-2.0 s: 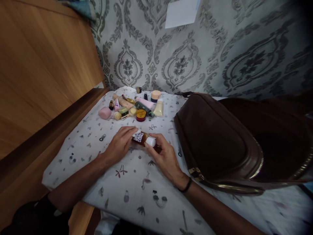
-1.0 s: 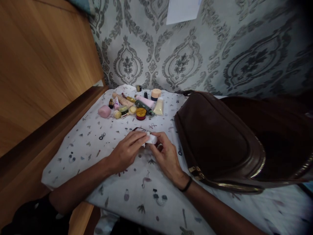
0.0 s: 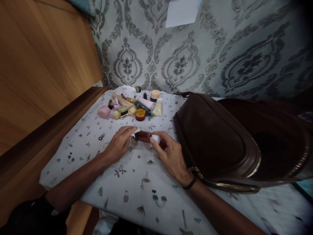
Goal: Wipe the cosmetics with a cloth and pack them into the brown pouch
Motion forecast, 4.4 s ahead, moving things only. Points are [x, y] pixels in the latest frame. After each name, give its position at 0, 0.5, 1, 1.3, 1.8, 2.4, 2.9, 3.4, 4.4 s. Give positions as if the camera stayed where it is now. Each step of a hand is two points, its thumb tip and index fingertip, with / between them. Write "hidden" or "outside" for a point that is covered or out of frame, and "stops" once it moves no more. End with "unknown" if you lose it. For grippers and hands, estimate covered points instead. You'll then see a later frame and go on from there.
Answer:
amber bottle with white cap: [146, 137] [147, 137] [148, 137] [148, 136] [152, 140] [149, 137] [150, 147] [146, 149] [152, 139]
white wiping cloth: [134, 134] [136, 133] [141, 135] [147, 139] [142, 145] [145, 144] [151, 147] [142, 145] [143, 149]
left hand: [130, 135]/[139, 128] [131, 136]/[141, 129] [134, 140]/[146, 132] [140, 146]/[153, 136] [139, 145]/[149, 139] [139, 145]/[151, 142] [146, 142]/[148, 145] [149, 131]/[145, 135] [147, 148]/[144, 138]
right hand: [152, 138]/[151, 137] [151, 139]/[152, 139] [156, 134]/[158, 141] [151, 139]/[151, 132] [154, 133]/[156, 134] [145, 146]/[147, 130] [142, 148]/[143, 137] [139, 154]/[139, 141] [147, 144]/[150, 133]

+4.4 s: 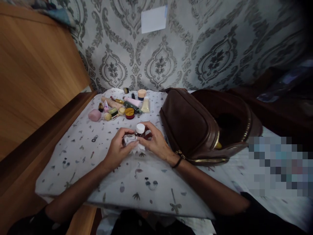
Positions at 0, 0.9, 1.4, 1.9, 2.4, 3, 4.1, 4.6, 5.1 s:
amber bottle with white cap: [140, 133] [139, 132] [138, 134] [135, 135] [134, 133] [178, 130] [252, 116] [262, 119] [242, 128]
white wiping cloth: [133, 142] [130, 143] [123, 144] [127, 145] [127, 151] [163, 149] hidden hidden hidden
brown leather pouch: [206, 125] [206, 125] [206, 125] [206, 125] [206, 125] [206, 125] [205, 113] [202, 115] [201, 114]
left hand: [136, 140]/[133, 133] [129, 131]/[129, 131] [125, 131]/[126, 134] [140, 147]/[132, 129] [130, 137]/[128, 132] [175, 143]/[172, 128] [216, 141]/[218, 147] [208, 150]/[211, 153] [203, 151]/[217, 154]
right hand: [136, 137]/[137, 128] [144, 125]/[142, 129] [140, 129]/[140, 129] [143, 127]/[139, 131] [150, 126]/[146, 135] [225, 122]/[201, 124] [244, 120]/[264, 125] [253, 124]/[288, 124] [238, 129]/[250, 134]

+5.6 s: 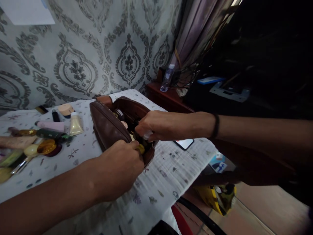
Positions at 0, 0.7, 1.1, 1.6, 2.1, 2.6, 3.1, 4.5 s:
brown leather pouch: [121, 127] [121, 130] [123, 136] [122, 137] [124, 140] stops
small round cream jar: [31, 151] [31, 151] [31, 151] [31, 151] [31, 151] [31, 151] [31, 151] [78, 175]
slim beige makeup brush: [21, 166] [21, 166] [21, 166] [21, 166] [21, 166] [21, 166] [21, 166] [35, 174]
left hand: [132, 170]/[134, 170] [137, 162]/[140, 161] [120, 163]/[136, 161] [117, 165]/[133, 161] [95, 178]/[119, 171] [64, 192]/[72, 178] [41, 186]/[50, 175] [24, 197]/[24, 195]
right hand: [151, 137]/[153, 141] [147, 138]/[145, 143] [151, 136]/[158, 140] [151, 138]/[154, 139] unknown

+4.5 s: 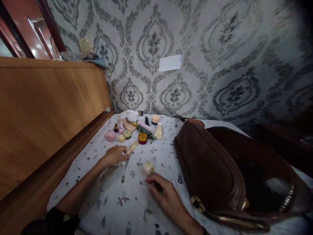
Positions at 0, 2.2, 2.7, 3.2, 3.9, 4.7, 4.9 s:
white wiping cloth: hidden [137, 164] [147, 172] [153, 173] [143, 167] [153, 175] [151, 175]
small dark bottle with gold cap: [116, 127] [139, 151] [156, 167] [154, 171] [151, 179] [157, 171] [156, 169]
left hand: [128, 157]/[126, 156] [149, 154]/[144, 148] [155, 158]/[151, 155] [158, 171]/[157, 168] [150, 159]/[150, 155] [164, 181]/[160, 175] [161, 172]/[155, 177]
right hand: [148, 184]/[145, 186] [165, 178]/[151, 166] [163, 177]/[155, 172] [154, 179]/[153, 181] [150, 185]/[147, 175] [155, 182]/[155, 180] [151, 184]/[151, 178]

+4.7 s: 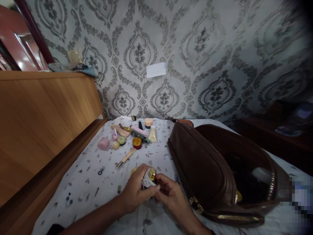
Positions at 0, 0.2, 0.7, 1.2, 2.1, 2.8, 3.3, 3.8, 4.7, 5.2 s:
white wiping cloth: [148, 181] [145, 181] hidden hidden [150, 171] [137, 168] [146, 169] [144, 168] [154, 181] [149, 178]
small dark bottle with gold cap: [153, 176] [151, 174] [154, 174] [153, 179] hidden hidden hidden [154, 185] stops
pink lip gloss tube: hidden hidden hidden hidden [153, 167] [152, 177] [155, 178] [160, 175] [161, 176] [159, 180]
left hand: [160, 185]/[155, 179] [155, 176]/[150, 182] [129, 123]/[129, 124] [128, 122]/[125, 121] [157, 168]/[154, 158] [143, 155]/[144, 164] [152, 170]/[150, 160] [142, 157]/[146, 156] [149, 181]/[164, 177] [148, 179]/[154, 180]
right hand: [150, 188]/[151, 186] [146, 191]/[147, 185] [155, 181]/[152, 177] [156, 189]/[151, 174] [155, 182]/[152, 171] [152, 185]/[149, 174] [150, 187]/[151, 173] [155, 179]/[154, 169] [155, 186]/[153, 179] [153, 184]/[151, 174]

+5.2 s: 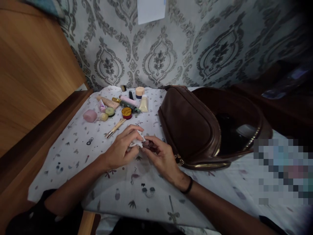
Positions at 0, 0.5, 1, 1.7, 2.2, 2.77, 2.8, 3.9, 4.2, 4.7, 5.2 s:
white wiping cloth: [137, 142] [134, 141] [135, 142] [134, 146] [128, 142] [127, 141] [127, 141] [134, 152] [129, 142] [125, 137] [133, 150]
pink lip gloss tube: [148, 144] [144, 145] [146, 142] [147, 143] [144, 140] [144, 139] [144, 139] [144, 140] [141, 139] [139, 139] [139, 135]
left hand: [136, 144]/[142, 143] [135, 140]/[137, 132] [137, 138]/[142, 135] [132, 144]/[140, 146] [126, 140]/[134, 141] [127, 138]/[132, 137] [127, 137]/[132, 138] [135, 147]/[144, 147] [131, 139]/[137, 137] [128, 133]/[131, 130] [134, 146]/[142, 146]
right hand: [142, 148]/[140, 139] [140, 149]/[136, 142] [142, 146]/[145, 142] [140, 147]/[144, 145] [143, 144]/[147, 140] [143, 143]/[149, 139] [143, 143]/[149, 139] [143, 143]/[143, 140] [145, 140]/[144, 133] [146, 140]/[141, 134] [145, 141]/[140, 131]

